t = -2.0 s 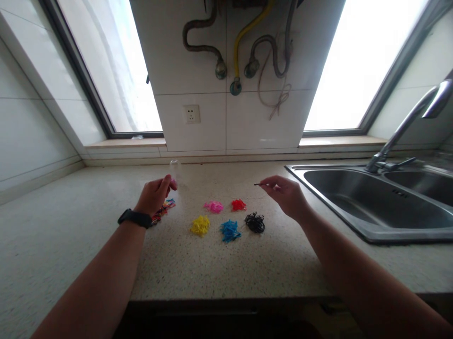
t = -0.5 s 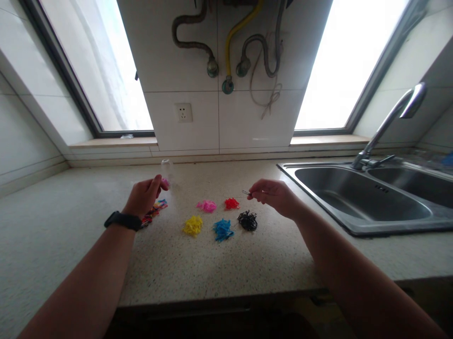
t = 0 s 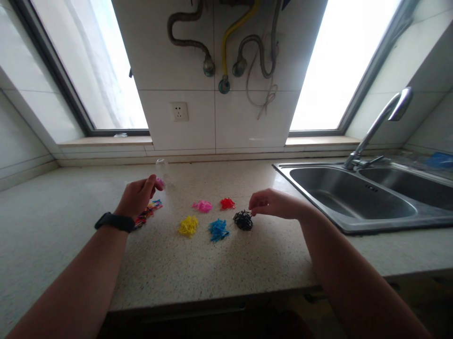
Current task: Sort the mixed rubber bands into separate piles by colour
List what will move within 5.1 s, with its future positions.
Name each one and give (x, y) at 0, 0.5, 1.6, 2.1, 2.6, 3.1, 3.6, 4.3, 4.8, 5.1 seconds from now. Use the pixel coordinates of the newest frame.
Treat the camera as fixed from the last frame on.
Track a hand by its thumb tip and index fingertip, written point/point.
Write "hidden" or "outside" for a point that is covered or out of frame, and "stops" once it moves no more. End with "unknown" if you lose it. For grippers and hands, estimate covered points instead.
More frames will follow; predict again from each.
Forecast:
blue rubber band: hidden hidden hidden hidden hidden (156, 201) (157, 194) (202, 199) (210, 214) (213, 219)
left hand: (156, 178)/(161, 191) (156, 179)/(161, 191) (156, 196)/(155, 199) (153, 201)/(153, 200) (153, 199)/(152, 200) (152, 200)/(152, 202) (154, 195)/(153, 197) (198, 202)/(196, 202) (205, 215)/(203, 214) (210, 221)/(208, 219)
right hand: (252, 214)/(250, 212) (257, 222)/(255, 221) (252, 206)/(256, 208) stops

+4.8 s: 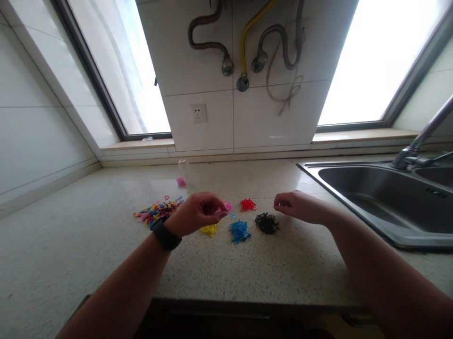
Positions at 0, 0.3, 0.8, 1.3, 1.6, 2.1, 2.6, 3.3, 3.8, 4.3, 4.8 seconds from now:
blue rubber band: (231, 216) (235, 220) (236, 223) (235, 231) hidden hidden hidden hidden hidden hidden hidden
left hand: (227, 216)/(224, 215) (232, 222)/(229, 220) (233, 225)/(231, 223) (231, 233)/(231, 233) (229, 232)/(231, 232) (228, 231)/(230, 231) (206, 197)/(207, 199) (176, 178)/(178, 183) stops
right hand: (275, 208)/(278, 211) (276, 209)/(278, 211) (275, 208)/(277, 211) (276, 209)/(278, 211) (276, 209)/(277, 211) (276, 209)/(278, 212) (276, 208)/(277, 210) (229, 197)/(229, 198) (190, 204)/(191, 203) (185, 203)/(187, 201) (186, 204)/(188, 203)

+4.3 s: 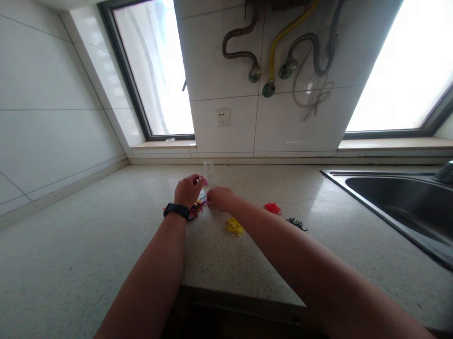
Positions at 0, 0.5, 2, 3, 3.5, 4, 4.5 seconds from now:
red rubber band: hidden (209, 205) (291, 193) (278, 208) (279, 209) hidden hidden
left hand: (202, 177)/(203, 183) (203, 177)/(203, 183) (210, 181)/(207, 187) (210, 183)/(209, 187) (211, 184)/(210, 188) (205, 178)/(205, 183) (202, 196)/(200, 197)
right hand: (209, 203)/(211, 201) (211, 203)/(212, 203) (292, 195)/(294, 200) (281, 209)/(281, 208) (283, 211)/(279, 210) (285, 206)/(281, 206) (283, 206)/(280, 207)

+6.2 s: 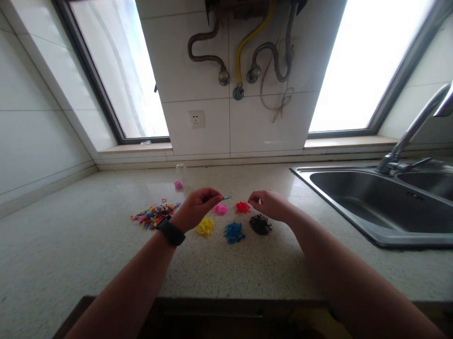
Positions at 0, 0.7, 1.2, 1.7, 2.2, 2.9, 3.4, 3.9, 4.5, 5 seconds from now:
blue rubber band: (227, 198) (231, 201) (236, 213) (237, 218) (235, 228) hidden hidden hidden hidden hidden
left hand: (223, 199)/(222, 201) (226, 204)/(225, 206) (230, 213)/(230, 212) (234, 219)/(233, 218) (231, 229)/(232, 230) (230, 227)/(231, 226) (196, 191)/(199, 194) (179, 183)/(182, 186) (173, 178)/(178, 183) (172, 177)/(177, 183)
right hand: (252, 203)/(250, 204) (251, 204)/(249, 206) (251, 204)/(249, 206) (252, 205)/(249, 206) (252, 206)/(249, 207) (251, 206)/(250, 207) (250, 206)/(249, 208) (247, 203)/(245, 206) (196, 200)/(196, 201) (179, 206)/(184, 203)

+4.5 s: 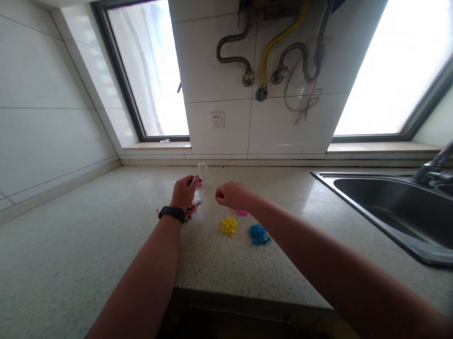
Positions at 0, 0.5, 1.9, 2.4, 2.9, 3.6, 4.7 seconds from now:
pink rubber band: hidden (199, 203) (260, 183) (279, 185) (274, 190) (262, 199) hidden
left hand: (198, 177)/(202, 181) (198, 176)/(201, 181) (203, 181)/(206, 185) (207, 183)/(208, 187) stops
right hand: (219, 200)/(218, 200) (201, 205)/(205, 202) (260, 183)/(261, 186) (282, 187)/(283, 190) (278, 195)/(278, 196) (264, 200)/(264, 201) (246, 211)/(237, 204)

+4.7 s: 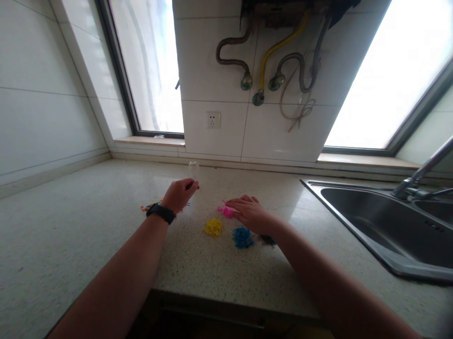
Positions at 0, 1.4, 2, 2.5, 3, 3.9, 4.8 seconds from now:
blue rubber band: hidden hidden (188, 202) (190, 202) (189, 205) (230, 197) (245, 200)
left hand: (198, 183)/(198, 189) (195, 189)/(194, 193) (186, 202)/(184, 201) (187, 200)/(186, 202) (188, 202)/(187, 202) (226, 195)/(223, 197) (240, 203)/(237, 204)
right hand: (232, 212)/(224, 206) (268, 192)/(265, 196) (271, 190)/(267, 194) (269, 191)/(266, 196) (268, 193)/(264, 197) (265, 197)/(261, 200) (261, 198)/(259, 201)

